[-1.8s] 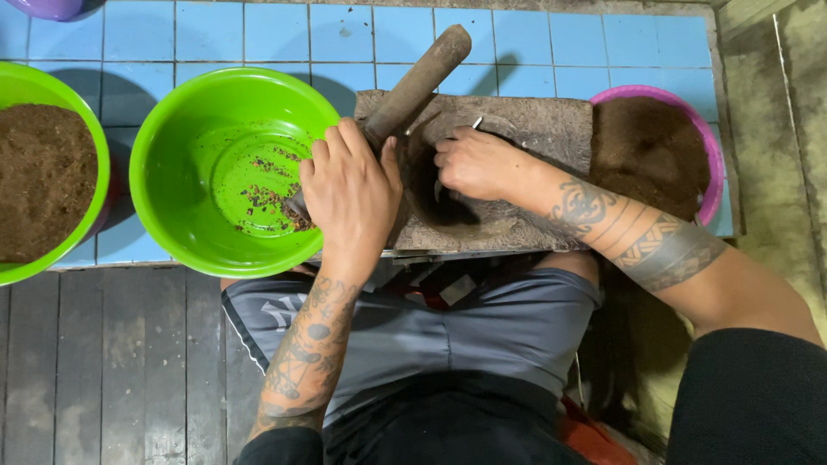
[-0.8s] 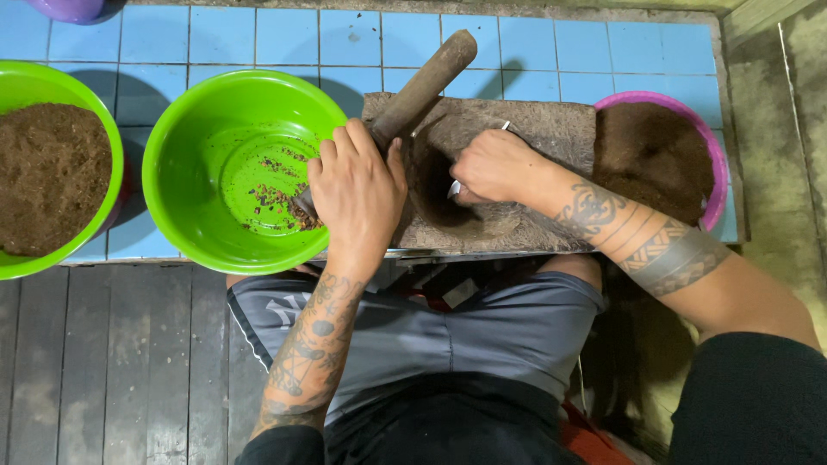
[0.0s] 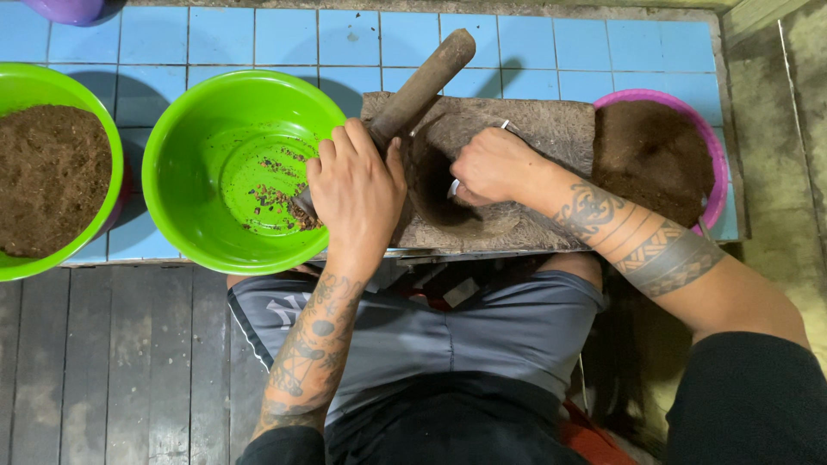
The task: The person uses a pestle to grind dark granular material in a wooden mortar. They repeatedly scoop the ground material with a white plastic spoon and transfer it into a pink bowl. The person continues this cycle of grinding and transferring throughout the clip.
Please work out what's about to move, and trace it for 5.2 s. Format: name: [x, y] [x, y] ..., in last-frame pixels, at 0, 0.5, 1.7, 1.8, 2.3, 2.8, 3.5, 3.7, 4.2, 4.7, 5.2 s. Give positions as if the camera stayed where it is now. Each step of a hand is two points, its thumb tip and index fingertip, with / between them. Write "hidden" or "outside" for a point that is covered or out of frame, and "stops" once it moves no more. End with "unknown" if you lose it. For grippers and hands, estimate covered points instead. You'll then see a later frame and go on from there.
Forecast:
white plastic spoon: [465, 176] [464, 180] [479, 166] [478, 166] [481, 170] [484, 173] [604, 142] [654, 143] [700, 174] [673, 191] [675, 177]
right hand: [461, 188]/[480, 179] [459, 190]/[481, 182] [492, 156]/[501, 186] [493, 160]/[485, 175] [492, 163]/[482, 172] [496, 167]/[483, 173] [620, 147]/[600, 141] [668, 139]/[649, 141] [711, 171]/[699, 168] [678, 198]/[672, 187] [680, 179]/[678, 178]

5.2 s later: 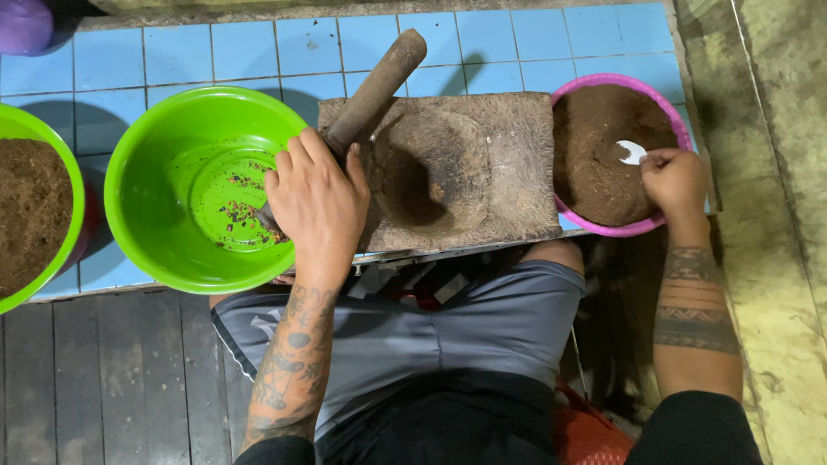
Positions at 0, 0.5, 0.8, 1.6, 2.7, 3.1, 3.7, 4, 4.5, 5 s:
white plastic spoon: [641, 156] [626, 152] [645, 147] [637, 118] [426, 177] [426, 191] [411, 177] [410, 172] [430, 176] [438, 186]
right hand: [646, 158]/[644, 157] [634, 159]/[627, 159] [653, 153]/[648, 152] [649, 115]/[638, 116] [435, 175]/[433, 175] [434, 196]/[437, 192] [402, 181]/[419, 184] [407, 170]/[424, 174] [437, 178]/[448, 183] [447, 188]/[460, 188]

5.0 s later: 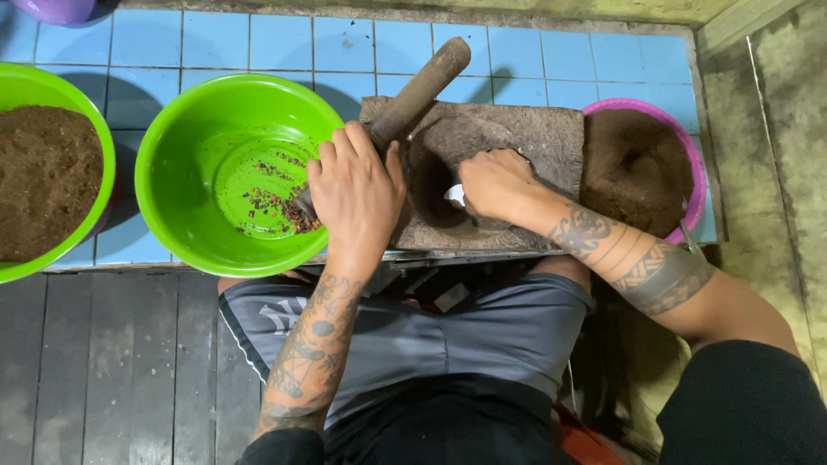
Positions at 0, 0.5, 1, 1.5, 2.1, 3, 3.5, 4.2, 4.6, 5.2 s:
white plastic spoon: [463, 191] [460, 195] [456, 205] [478, 173] [538, 140] [666, 174] [662, 175] [672, 159] [700, 125] [574, 155]
right hand: [471, 194]/[484, 196] [460, 198]/[477, 198] [449, 204]/[464, 205] [473, 163]/[475, 173] [544, 133]/[551, 157] [671, 171]/[660, 183] [672, 180]/[666, 184] [676, 170]/[675, 163] [703, 126]/[695, 126] [577, 154]/[574, 164]

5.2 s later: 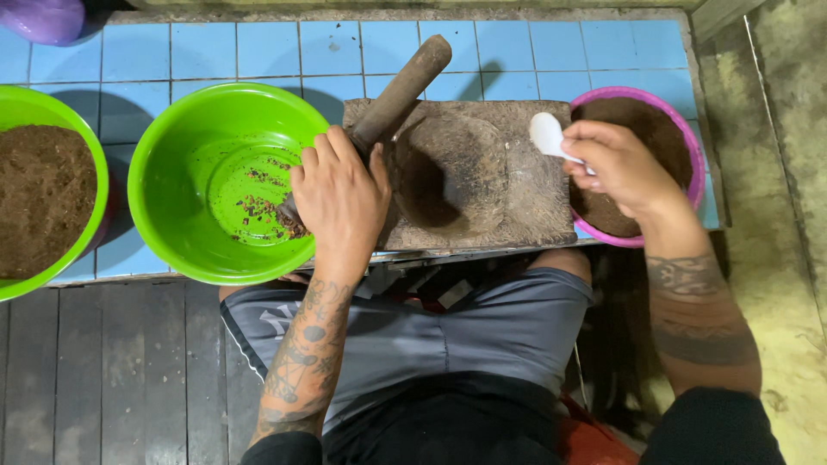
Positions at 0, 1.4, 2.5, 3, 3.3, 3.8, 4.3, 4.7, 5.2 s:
white plastic spoon: [561, 149] [453, 183] [448, 199] [434, 173] [430, 166] [437, 148] [430, 172] [435, 181] [449, 180]
right hand: [563, 148]/[561, 157] [465, 170]/[477, 183] [452, 198]/[470, 192] [442, 184]/[460, 186] [440, 172]/[453, 174] [444, 156]/[459, 159] [427, 172]/[441, 171] [433, 179]/[448, 180] [456, 169]/[468, 177]

